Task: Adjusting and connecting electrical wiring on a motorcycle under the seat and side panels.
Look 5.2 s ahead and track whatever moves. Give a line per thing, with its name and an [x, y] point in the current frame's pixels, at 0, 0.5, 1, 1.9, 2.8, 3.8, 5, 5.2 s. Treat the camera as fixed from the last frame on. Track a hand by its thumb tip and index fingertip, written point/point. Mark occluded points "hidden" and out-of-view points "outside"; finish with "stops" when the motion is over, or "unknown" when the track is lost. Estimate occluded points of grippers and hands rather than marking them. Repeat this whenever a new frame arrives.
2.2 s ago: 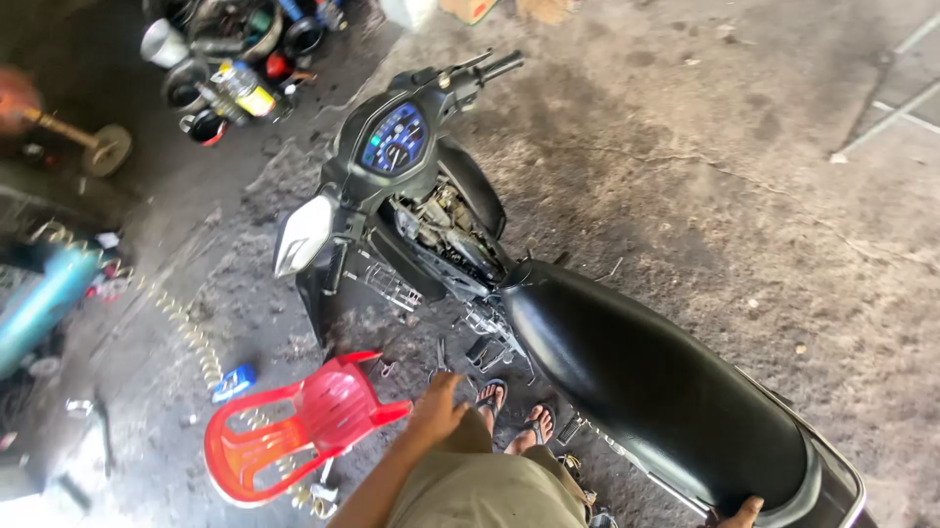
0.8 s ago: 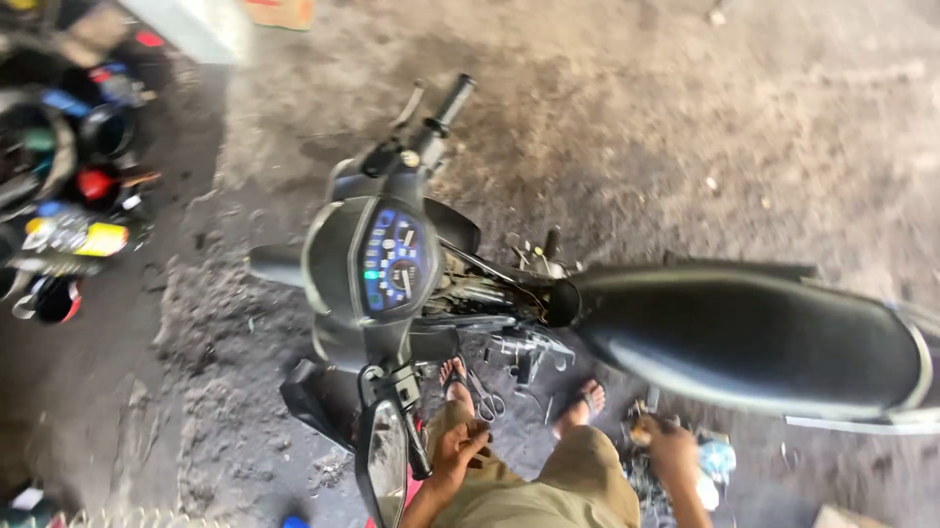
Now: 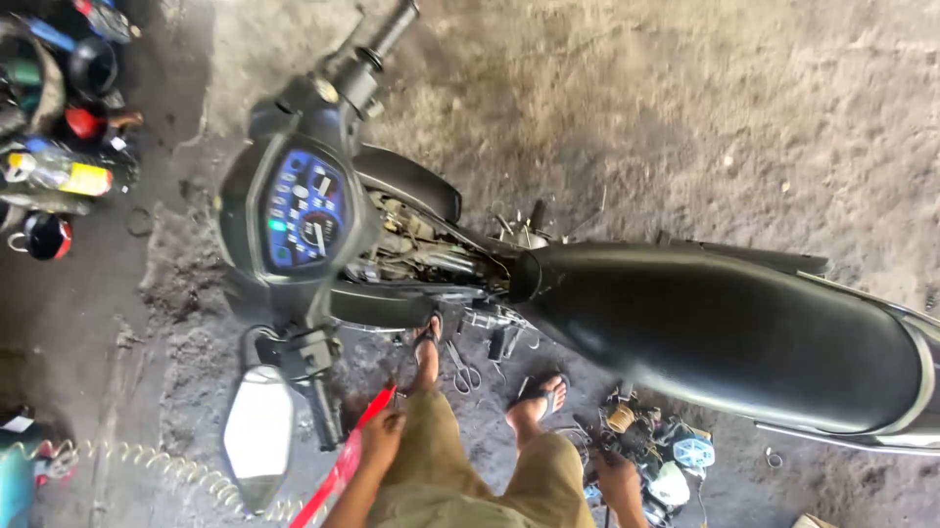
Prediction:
motorcycle handlebar with blue dashboard: [304, 211] [304, 211] [304, 211] [457, 182] [424, 191] [415, 193] [426, 195] [426, 196]
thin screwdriver: [607, 491] [498, 400] [463, 346] [495, 327] [495, 338] hidden hidden hidden
left hand: [405, 414]/[400, 409] [500, 428]/[495, 381] [462, 371]/[464, 347] [481, 334]/[473, 317] [484, 330]/[476, 319] [483, 326]/[474, 320] [491, 334]/[478, 330] [494, 334]/[479, 328]
right hand: [591, 448]/[592, 449] [508, 378]/[510, 379] [516, 336]/[523, 319] [520, 79]/[488, 58] [520, 67]/[513, 64] [510, 59]/[505, 54] [453, 298]/[443, 300] [454, 301]/[443, 302]

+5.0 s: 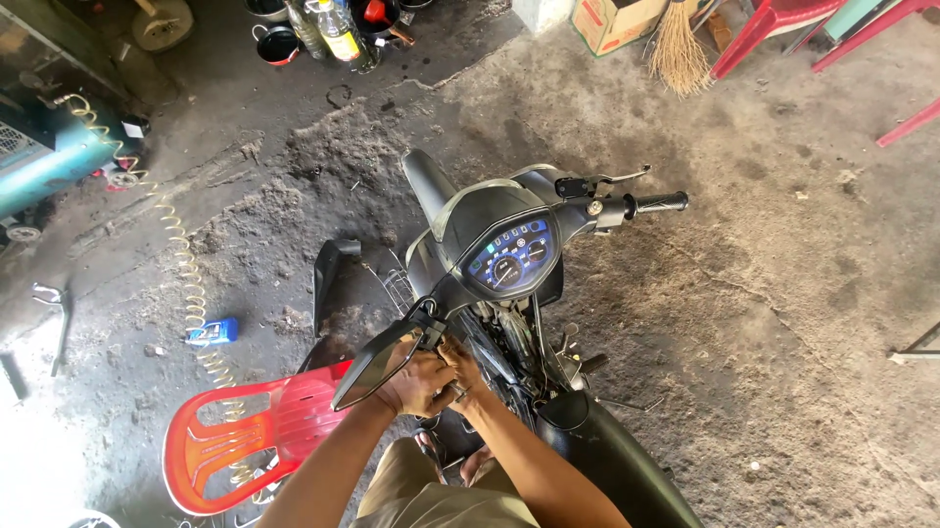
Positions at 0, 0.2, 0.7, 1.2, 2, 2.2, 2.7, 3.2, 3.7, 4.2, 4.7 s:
right hand: [441, 339]/[430, 333] [439, 342]/[429, 335] [444, 333]/[422, 338] [442, 341]/[420, 337] [441, 348]/[427, 344] [502, 320]/[494, 324] [529, 270]/[529, 268] [530, 262]/[516, 264] [516, 264]/[518, 260] [521, 265]/[529, 259] [616, 232]/[633, 232]

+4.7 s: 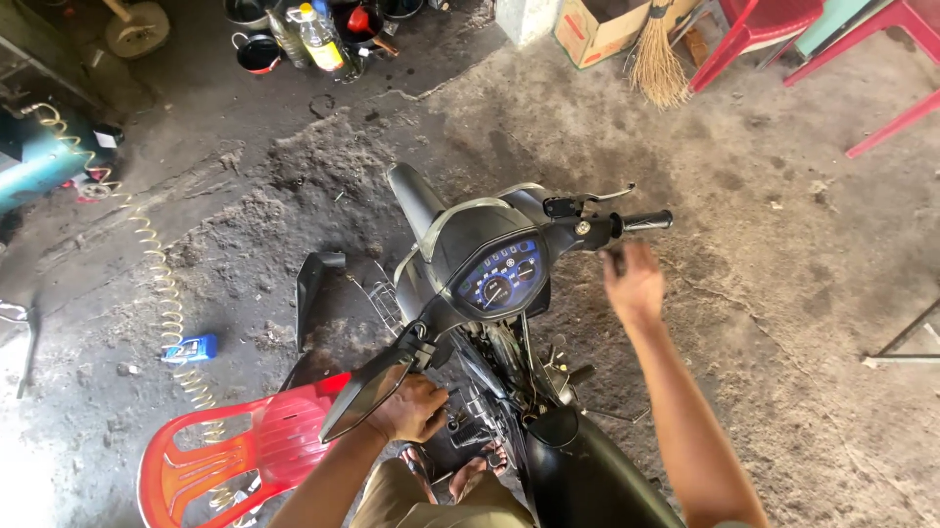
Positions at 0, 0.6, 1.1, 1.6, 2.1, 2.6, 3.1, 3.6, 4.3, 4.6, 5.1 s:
right hand: [601, 252]/[618, 253] [509, 287]/[509, 284] [507, 285]/[514, 277] [521, 286]/[513, 284] [523, 280]/[519, 278] [504, 289]/[512, 282] [521, 283]/[517, 280] [521, 281]/[519, 277] [504, 288]/[515, 280] stops

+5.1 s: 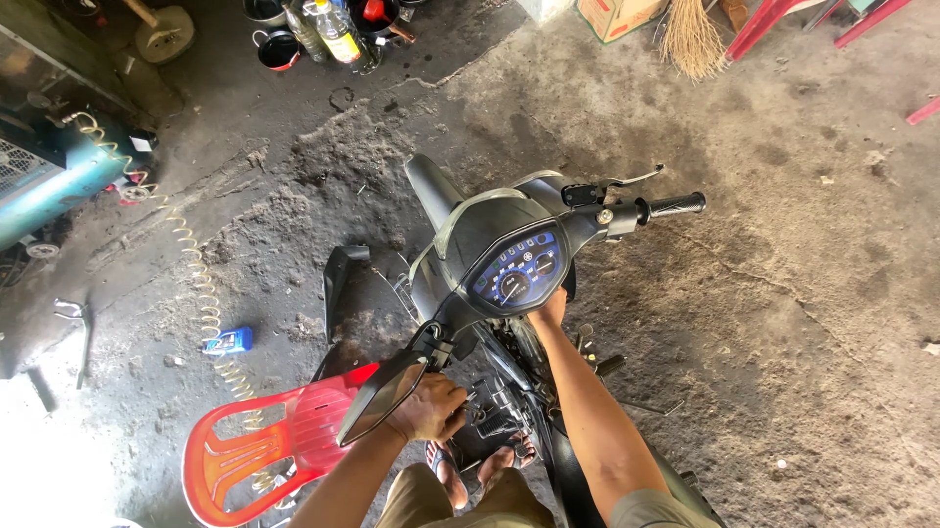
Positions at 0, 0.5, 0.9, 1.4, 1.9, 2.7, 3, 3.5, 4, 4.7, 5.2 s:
motorcycle handlebar with blue dashboard: [519, 270] [519, 271] [518, 271] [518, 270] [517, 269] [518, 274] [518, 275] [518, 277] [514, 277] [501, 236] [526, 232]
left hand: [461, 414]/[451, 404] [461, 415]/[452, 405] [461, 415]/[451, 406] [461, 414]/[452, 405] [461, 413]/[452, 403] [459, 418]/[452, 406] [459, 417]/[451, 406] [457, 419]/[449, 410] [456, 420]/[447, 413] [376, 341]/[376, 320] [375, 275]/[369, 258]
right hand: [524, 280]/[535, 275] [530, 276]/[537, 275] [530, 277]/[538, 277] [526, 280]/[540, 277] [525, 280]/[538, 275] [603, 257]/[609, 187] [605, 260]/[607, 196] [603, 263]/[605, 199] [598, 264]/[604, 200] [578, 284]/[624, 228] [571, 294]/[627, 254]

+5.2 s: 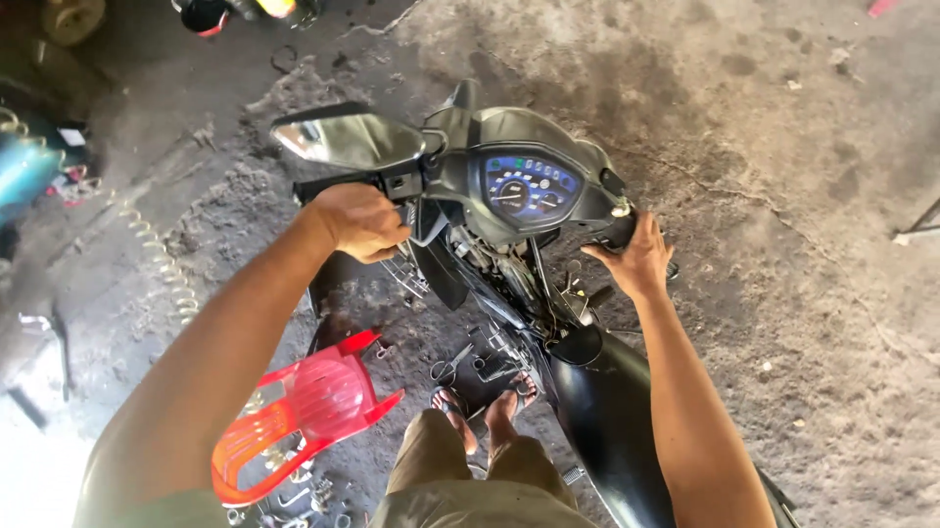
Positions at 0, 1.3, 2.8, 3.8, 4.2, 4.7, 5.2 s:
motorcycle handlebar with blue dashboard: [526, 189] [570, 191] [448, 188] stops
left hand: [390, 252]/[381, 235] [414, 394]/[413, 388] [456, 259]/[462, 241] [462, 238]/[464, 229] [465, 254]/[468, 244] [461, 266]/[465, 258] [443, 374]/[455, 351]
right hand: [583, 251]/[636, 207] [613, 276]/[686, 242] outside outside outside outside outside

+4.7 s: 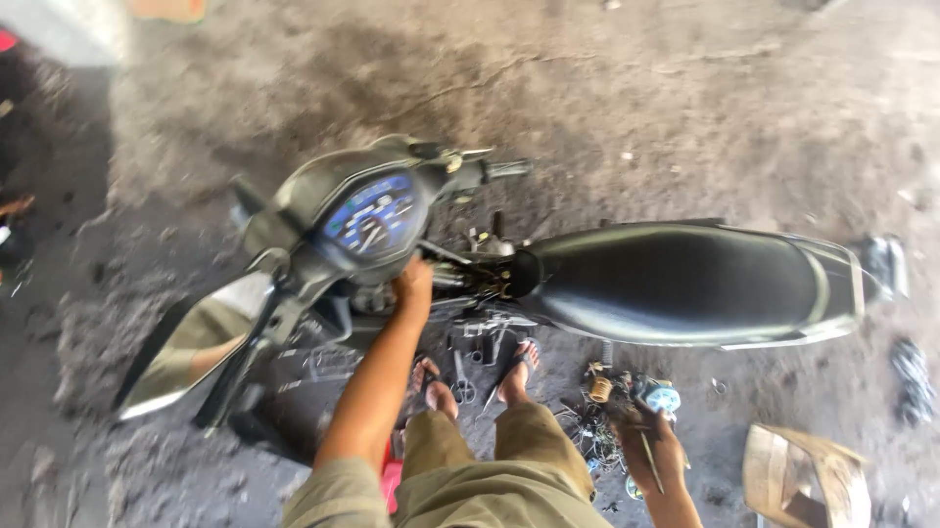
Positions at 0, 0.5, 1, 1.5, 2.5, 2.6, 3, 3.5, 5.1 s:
black motorcycle seat: [676, 283] [676, 283] [704, 268] outside [593, 266] [597, 260] [576, 238] [543, 240] [696, 253]
green plastic bag: hidden hidden hidden hidden [592, 293] [582, 290] [567, 281] [573, 274] hidden
thin screwdriver: [649, 455] [721, 373] [598, 338] hidden hidden hidden hidden hidden [537, 345]
left hand: [415, 262]/[411, 255] [487, 333]/[476, 312] [602, 352]/[598, 337] outside [605, 288]/[562, 266] [603, 301]/[536, 276] [563, 313]/[517, 290] [543, 323]/[498, 308] [555, 364]/[536, 352]
right hand: [662, 408]/[632, 396] [729, 363]/[719, 357] [795, 275]/[800, 293] outside/[937, 291] [621, 321]/[628, 304] [587, 309]/[606, 299] [570, 287]/[593, 289] [576, 281]/[596, 284] unknown

